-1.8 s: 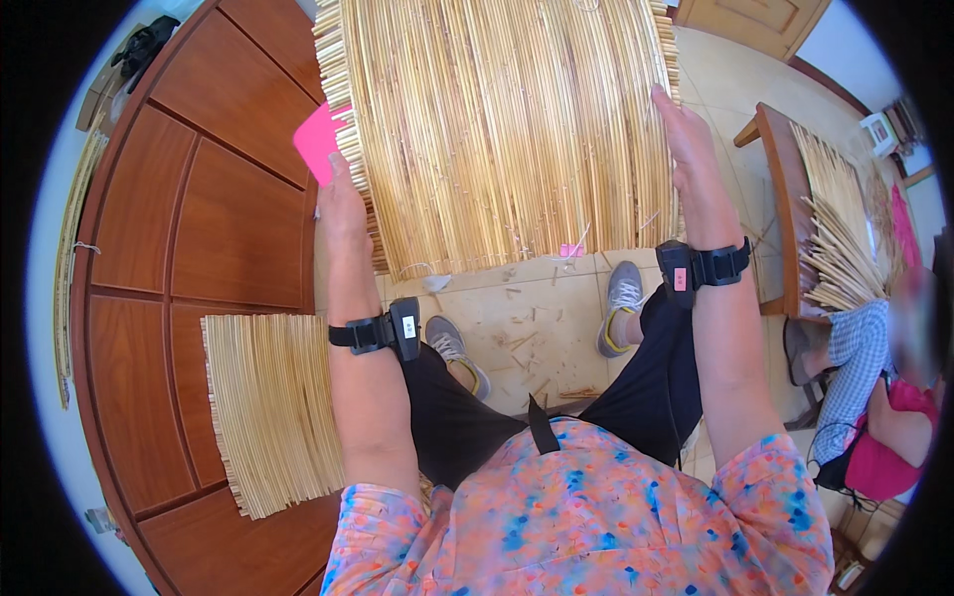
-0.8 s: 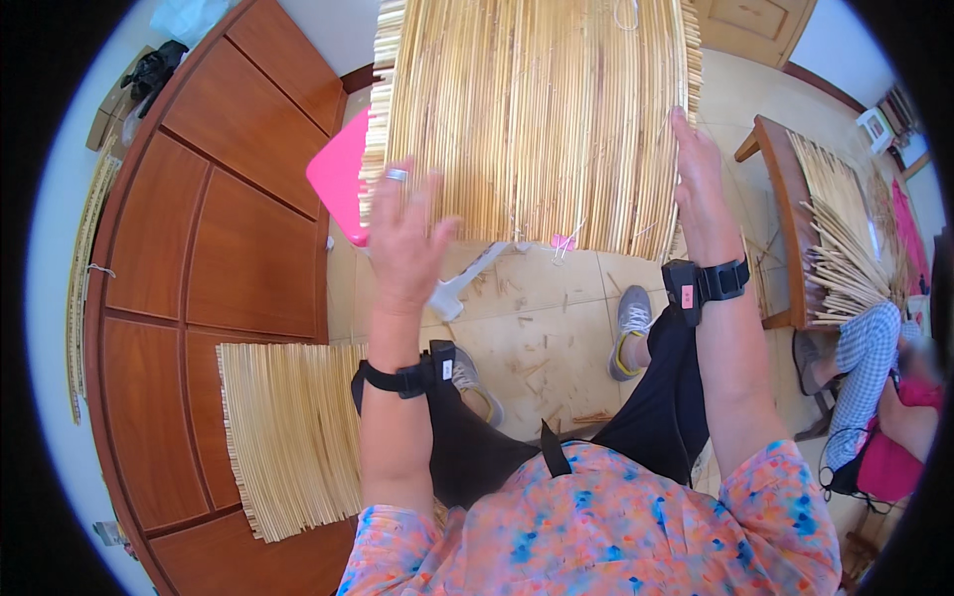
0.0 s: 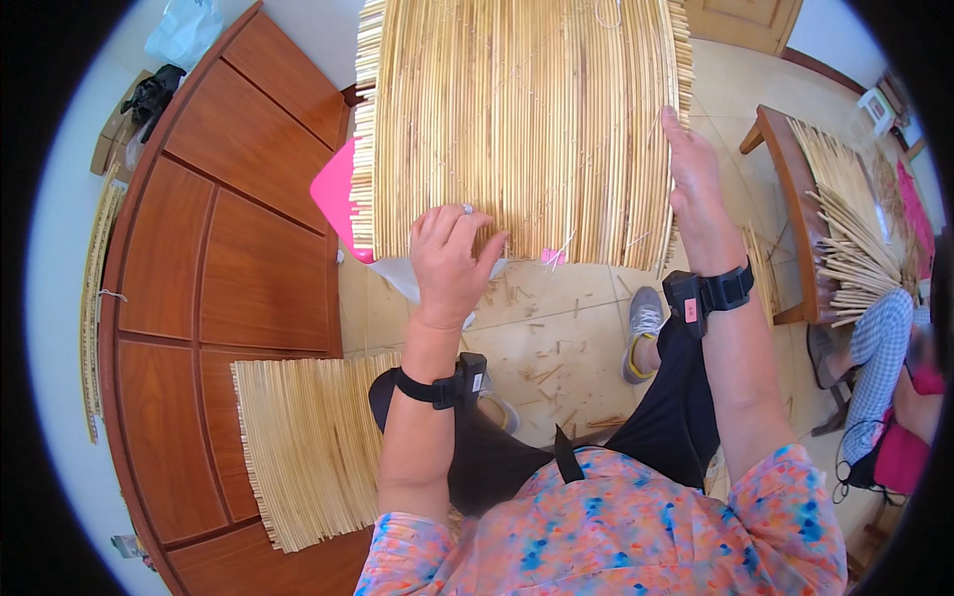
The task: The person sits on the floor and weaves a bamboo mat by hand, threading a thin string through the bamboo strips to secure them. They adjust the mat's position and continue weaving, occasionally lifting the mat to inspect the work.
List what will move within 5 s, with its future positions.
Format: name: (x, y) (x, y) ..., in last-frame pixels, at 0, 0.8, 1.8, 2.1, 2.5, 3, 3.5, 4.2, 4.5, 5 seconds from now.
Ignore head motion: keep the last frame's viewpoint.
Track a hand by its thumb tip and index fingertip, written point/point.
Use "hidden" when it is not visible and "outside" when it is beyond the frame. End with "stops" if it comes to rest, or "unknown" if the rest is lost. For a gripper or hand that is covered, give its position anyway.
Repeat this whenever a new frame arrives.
woven bamboo mat with pink clip: (522, 98) (510, 94) (516, 68) (508, 73) (492, 71) (397, 68) (422, 56) (418, 51) (415, 51) (409, 44)
left hand: (500, 237)/(487, 226) (443, 244)/(438, 227) (373, 218)/(370, 201) (393, 223)/(393, 201) (388, 223)/(385, 202) (363, 222)/(362, 200) (375, 220)/(375, 197) stops
right hand: (664, 108)/(650, 124) (663, 105)/(647, 119) (668, 106)/(647, 119) (657, 108)/(637, 118) (640, 109)/(645, 109) (613, 148)/(615, 159) (541, 167)/(535, 175) (541, 163)/(544, 174) (540, 168)/(538, 159) (548, 163)/(542, 160)

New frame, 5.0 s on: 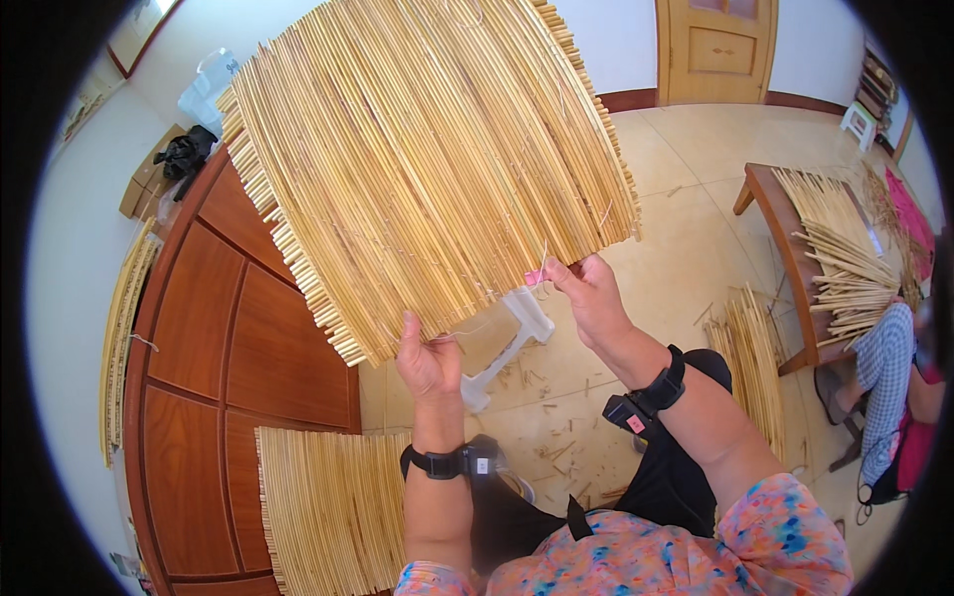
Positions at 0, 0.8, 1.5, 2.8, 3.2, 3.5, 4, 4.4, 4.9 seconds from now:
woven bamboo mat with pink clip: (426, 155) (436, 172) (442, 178) (407, 162) (415, 169) (419, 169) (415, 170) stops
left hand: (406, 314)/(398, 290) (407, 318)/(398, 292) (485, 291)/(476, 276) (479, 296)/(462, 276) (480, 294)/(462, 277) (477, 295)/(464, 278) (468, 294)/(456, 279) (471, 297)/(459, 280) (482, 294)/(464, 276)
right hand: (546, 261)/(542, 257) (545, 264)/(539, 260) (529, 276)/(528, 267) (524, 285)/(520, 270) (524, 283)/(519, 278) (522, 284)/(520, 284) (528, 285)/(528, 278) (523, 283)/(523, 277) (525, 273)/(524, 264)

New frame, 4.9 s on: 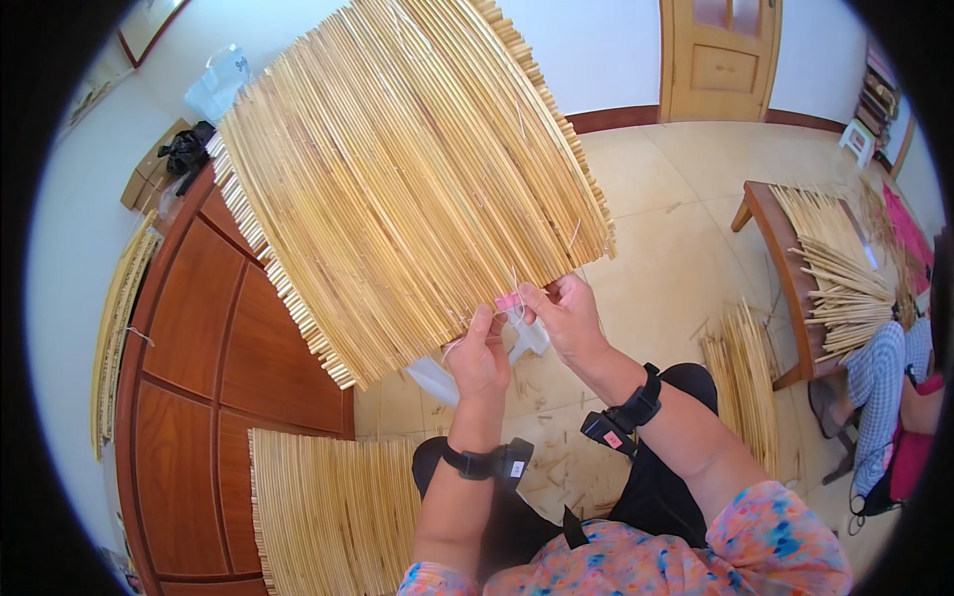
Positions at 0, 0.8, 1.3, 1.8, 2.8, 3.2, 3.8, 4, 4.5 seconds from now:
woven bamboo mat with pink clip: (410, 182) (382, 154) (385, 166) (394, 157) (412, 181) (408, 183) (410, 184) (407, 176) (391, 187)
left hand: (478, 307)/(461, 288) (491, 316)/(470, 296) (490, 318)/(474, 295) (487, 315)/(474, 291) (483, 318)/(470, 291) (468, 315)/(459, 288) (470, 315)/(463, 288) (471, 313)/(472, 293) (474, 316)/(484, 307)
right hand: (521, 288)/(520, 279) (519, 291)/(517, 296) (520, 289)/(516, 290) (521, 292)/(520, 294) (521, 290)/(520, 281) (549, 269)/(551, 257) (572, 244)/(563, 241) (573, 246)/(564, 241) (573, 245)/(562, 253)

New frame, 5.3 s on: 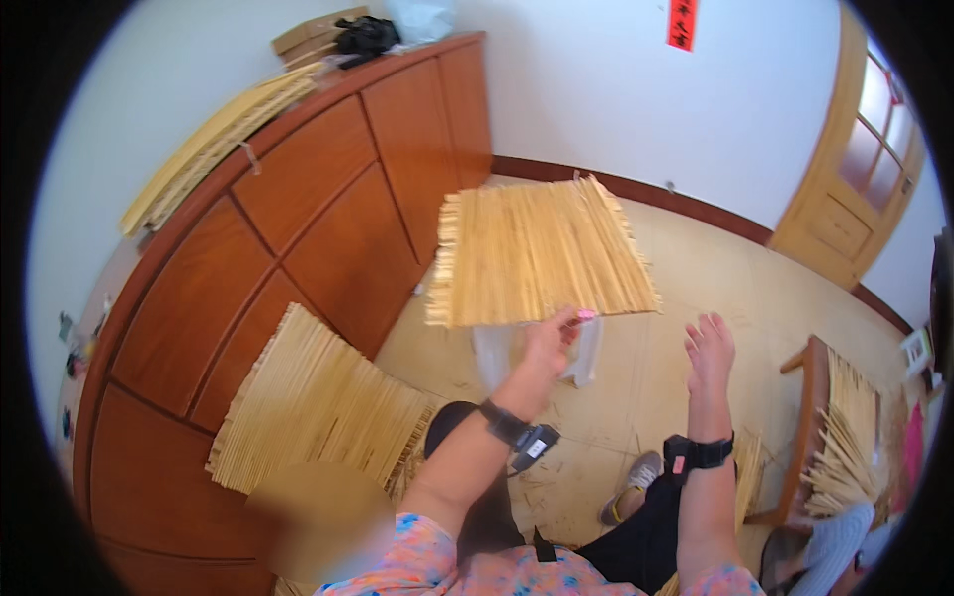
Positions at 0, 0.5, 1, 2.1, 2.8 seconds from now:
plain woven bamboo mat: (320, 420) (320, 420) (320, 420) (313, 401) (363, 288)
left hand: (571, 309)/(574, 311) (603, 339)/(603, 349) (325, 364)/(306, 340) (257, 402)/(236, 389) (326, 278)/(314, 263)
right hand: (705, 321)/(713, 316) (725, 313)/(742, 308) (734, 309)/(750, 304) (707, 310)/(708, 300) (711, 314)/(715, 303)

